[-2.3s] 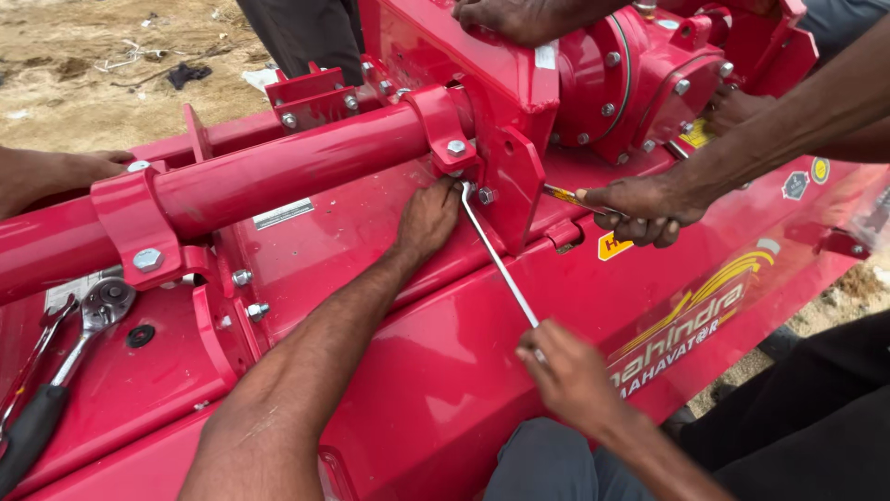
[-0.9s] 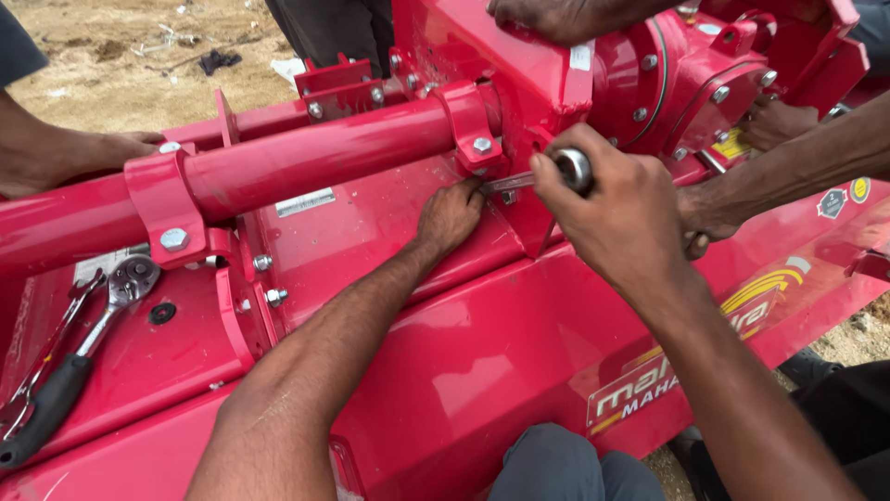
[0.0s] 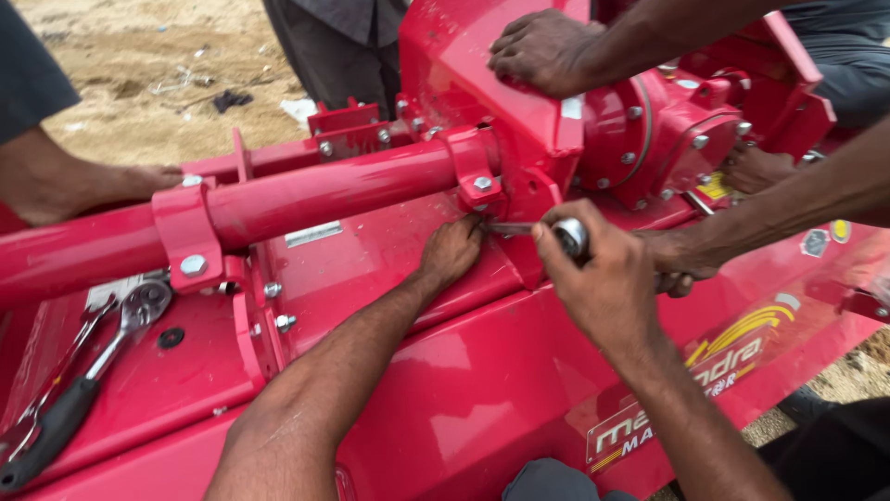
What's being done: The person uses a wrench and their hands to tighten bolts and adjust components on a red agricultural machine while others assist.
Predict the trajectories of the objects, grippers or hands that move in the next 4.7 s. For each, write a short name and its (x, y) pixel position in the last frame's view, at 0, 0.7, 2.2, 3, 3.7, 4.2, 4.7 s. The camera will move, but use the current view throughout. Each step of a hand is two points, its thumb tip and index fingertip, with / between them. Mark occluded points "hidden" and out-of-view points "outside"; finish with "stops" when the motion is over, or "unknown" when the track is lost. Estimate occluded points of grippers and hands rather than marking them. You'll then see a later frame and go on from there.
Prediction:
long silver offset ring wrench: (524, 230) (493, 315) (516, 249) (481, 208) (473, 179) (492, 220) (498, 312)
left hand: (479, 227)/(478, 222) (468, 226)/(466, 223) (468, 229)/(468, 226) (474, 243)/(459, 230) (469, 253)/(452, 207) (468, 252)/(454, 209) (473, 226)/(471, 216)
right hand: (538, 233)/(553, 222) (505, 377)/(512, 376) (528, 257)/(540, 261) (479, 186)/(504, 189) (461, 139)/(489, 139) (503, 220)/(521, 219) (501, 383)/(506, 382)

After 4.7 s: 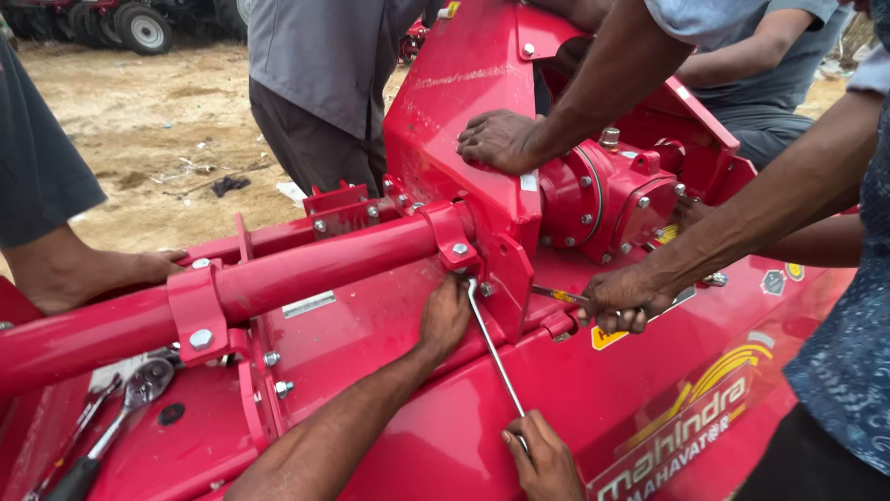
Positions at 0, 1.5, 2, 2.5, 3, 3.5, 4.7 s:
long silver offset ring wrench: (498, 362) (493, 322) (497, 359) (496, 323) (467, 282) (485, 335) (472, 360)
left hand: (463, 283)/(459, 274) (451, 284)/(458, 288) (453, 287)/(454, 286) (445, 284)/(448, 281) (447, 284)/(450, 286) (446, 280)/(445, 289) (439, 288)/(437, 283)
right hand: (511, 432)/(515, 430) (503, 334)/(517, 329) (515, 406)/(519, 408) (515, 343)/(524, 341) (464, 263)/(484, 260) (505, 372)/(494, 367) (494, 420)/(495, 390)

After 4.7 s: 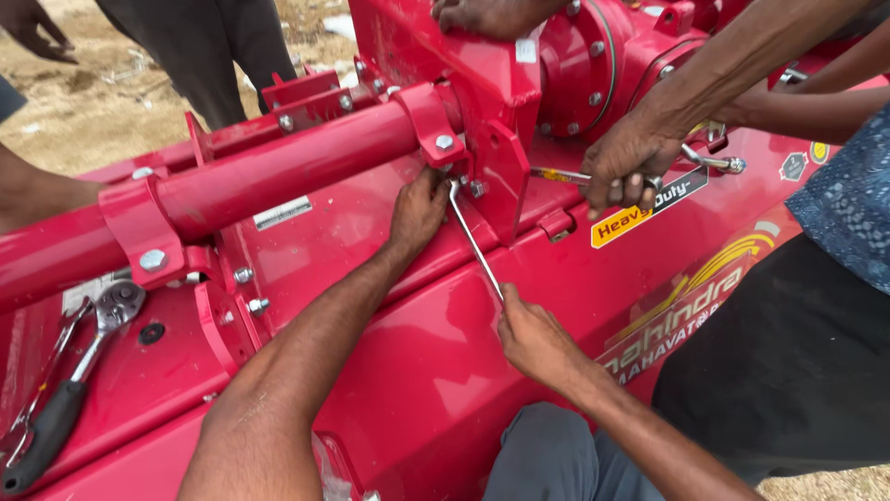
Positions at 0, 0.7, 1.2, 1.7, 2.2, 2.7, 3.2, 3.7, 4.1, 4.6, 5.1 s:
long silver offset ring wrench: (483, 259) (477, 165) (470, 181) (511, 267) (525, 242) (528, 286) (542, 307) (529, 249) (540, 207) (553, 234) (554, 288)
left hand: (448, 180)/(446, 175) (450, 177)/(455, 184) (459, 185)/(443, 204) (449, 189)/(438, 193) (470, 183)/(463, 190) (463, 211)/(460, 214) (496, 196)/(489, 197) (484, 208)/(485, 210) (490, 205)/(499, 212) (493, 228)/(498, 246) (515, 209)/(506, 213)
right hand: (504, 319)/(506, 290) (484, 145)/(515, 152) (482, 168)/(502, 158) (546, 303)/(535, 325) (550, 295)/(549, 296) (589, 295)/(600, 304) (591, 302)/(593, 314) (554, 283)/(551, 282) (578, 237)/(580, 227) (575, 252)/(603, 275) (566, 317)/(579, 330)

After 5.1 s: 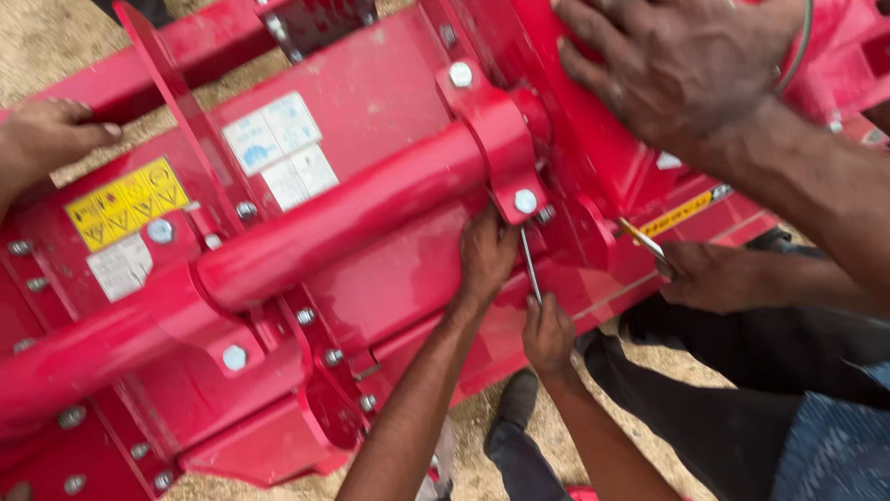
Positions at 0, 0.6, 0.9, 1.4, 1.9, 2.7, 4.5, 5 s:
long silver offset ring wrench: (531, 267) (537, 277) (521, 268) (509, 261) (525, 274) (550, 267) (498, 273) (529, 268)
left hand: (520, 215)/(511, 206) (497, 193)/(503, 195) (483, 196)/(492, 204) (487, 253)/(484, 253) (502, 219)/(496, 211) (505, 181)/(514, 184) (478, 205)/(475, 187) (497, 188)/(492, 195)
right hand: (531, 301)/(538, 310) (542, 315)/(539, 286) (534, 318)/(540, 306) (521, 299)/(537, 315) (523, 305)/(533, 317) (564, 318)/(560, 289) unknown

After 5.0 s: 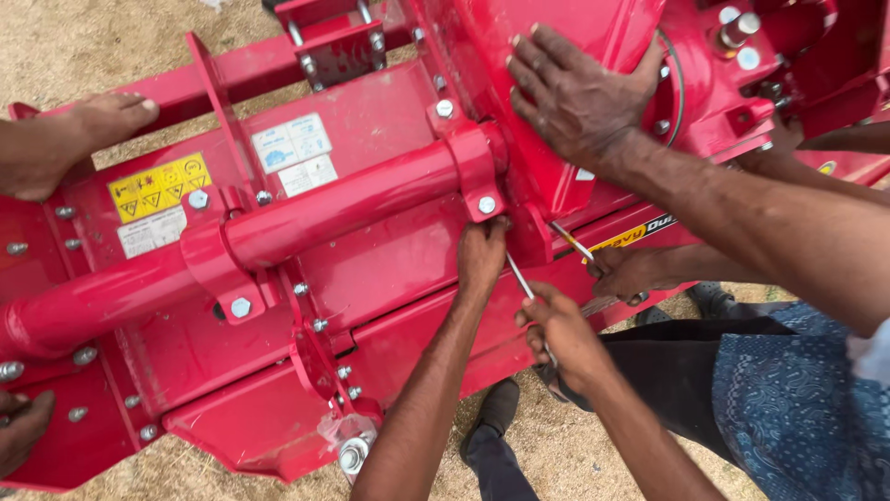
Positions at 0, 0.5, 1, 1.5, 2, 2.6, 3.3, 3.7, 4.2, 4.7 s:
long silver offset ring wrench: (523, 284) (496, 249) (511, 277) (520, 301) (522, 286) (534, 265) (523, 234) (524, 234) (523, 248) (522, 262)
left hand: (500, 216)/(495, 223) (519, 258)/(505, 252) (527, 312)/(509, 290) (511, 255)/(504, 235) (502, 236)/(502, 224) (511, 230)/(513, 232) (590, 302)/(586, 291) (553, 278)/(555, 271) (492, 204)/(491, 192) (492, 220)/(490, 205)
right hand: (528, 305)/(524, 287) (511, 292)/(520, 281) (675, 94)/(561, 76) (523, 301)/(527, 301) (525, 320)/(530, 319) (543, 299)/(547, 289) (693, 20)/(567, 3) (687, 28)/(563, 14) (698, 13)/(570, 20) (677, 59)/(568, 30)

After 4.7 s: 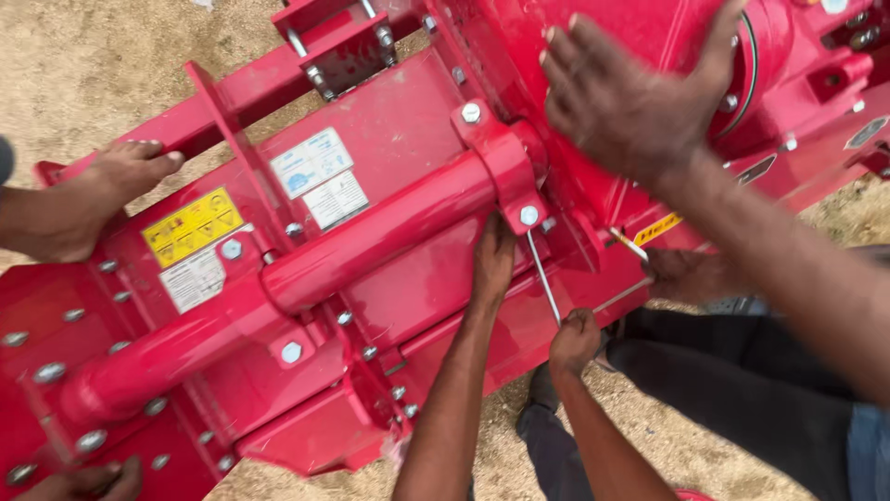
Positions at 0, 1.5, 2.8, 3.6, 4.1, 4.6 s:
long silver offset ring wrench: (545, 281) (556, 268) (548, 275) (562, 274) (528, 281) (527, 233)
left hand: (509, 223)/(506, 206) (529, 205)/(519, 202) (534, 226)/(526, 212) (520, 197)/(524, 195) (557, 259)/(558, 267) (545, 244)/(536, 254)
right hand: (712, 38)/(579, 23) (590, 306)/(587, 309) (579, 294)/(569, 290) (579, 315)/(574, 289) (604, 125)/(529, 122) (544, 278)/(551, 272)

